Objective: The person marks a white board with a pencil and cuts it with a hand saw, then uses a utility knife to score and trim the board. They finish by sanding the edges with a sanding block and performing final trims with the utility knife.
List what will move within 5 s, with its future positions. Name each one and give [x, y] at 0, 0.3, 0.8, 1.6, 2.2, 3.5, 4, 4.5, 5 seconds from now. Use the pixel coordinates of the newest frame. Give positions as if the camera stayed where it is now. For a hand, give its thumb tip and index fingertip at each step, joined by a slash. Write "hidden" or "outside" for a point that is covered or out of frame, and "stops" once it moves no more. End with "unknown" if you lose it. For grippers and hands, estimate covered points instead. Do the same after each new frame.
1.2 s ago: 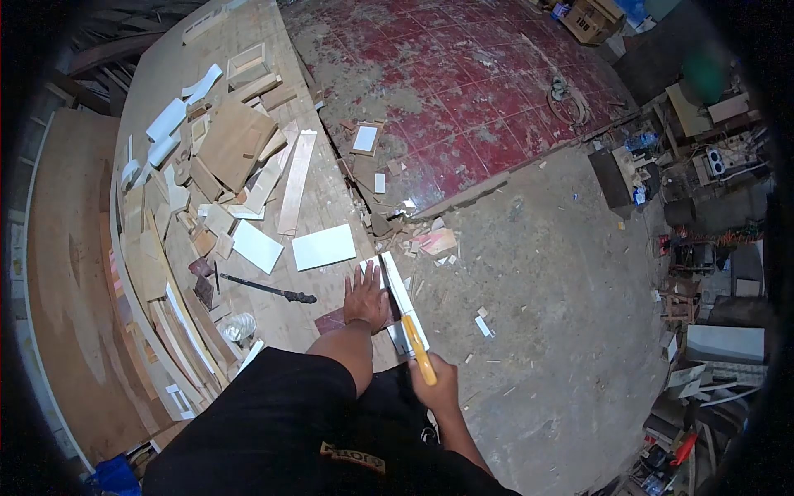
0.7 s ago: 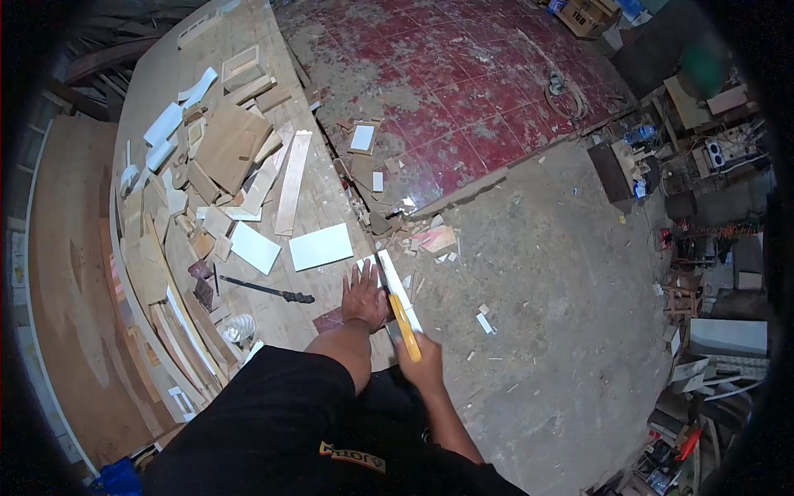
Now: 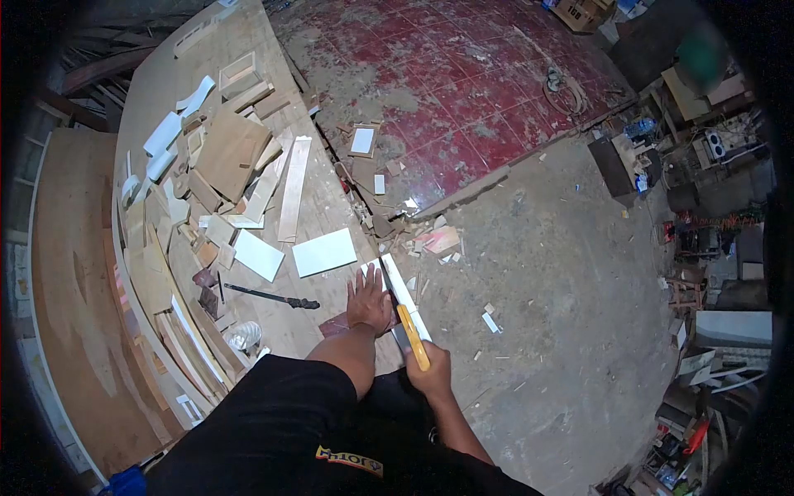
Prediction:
hand saw with yellow handle: [401, 309] [389, 284] [389, 274] [388, 281] [395, 287] [429, 289] [424, 274] [418, 310] [422, 309]
right hand: [406, 347]/[414, 354] [395, 320]/[405, 325] [392, 305]/[401, 312] [389, 320]/[395, 321] [399, 324]/[404, 326] [435, 322]/[439, 327] [430, 312]/[436, 317] [423, 334]/[430, 334] [421, 330]/[429, 328]

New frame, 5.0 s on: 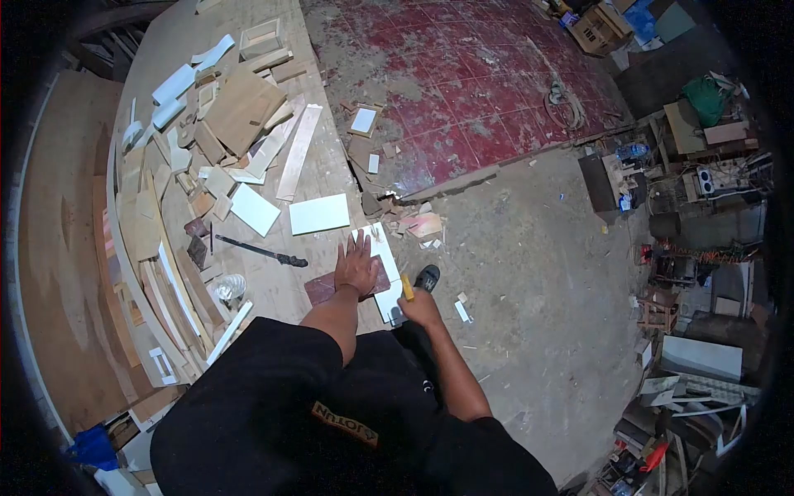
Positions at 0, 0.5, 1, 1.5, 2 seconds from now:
hand saw with yellow handle: [404, 279] [400, 227] [384, 224] [389, 238] [388, 270]
right hand: [402, 298]/[409, 298] [402, 250]/[408, 245] [394, 241]/[397, 236] [394, 281]/[400, 286] [389, 309]/[396, 312]

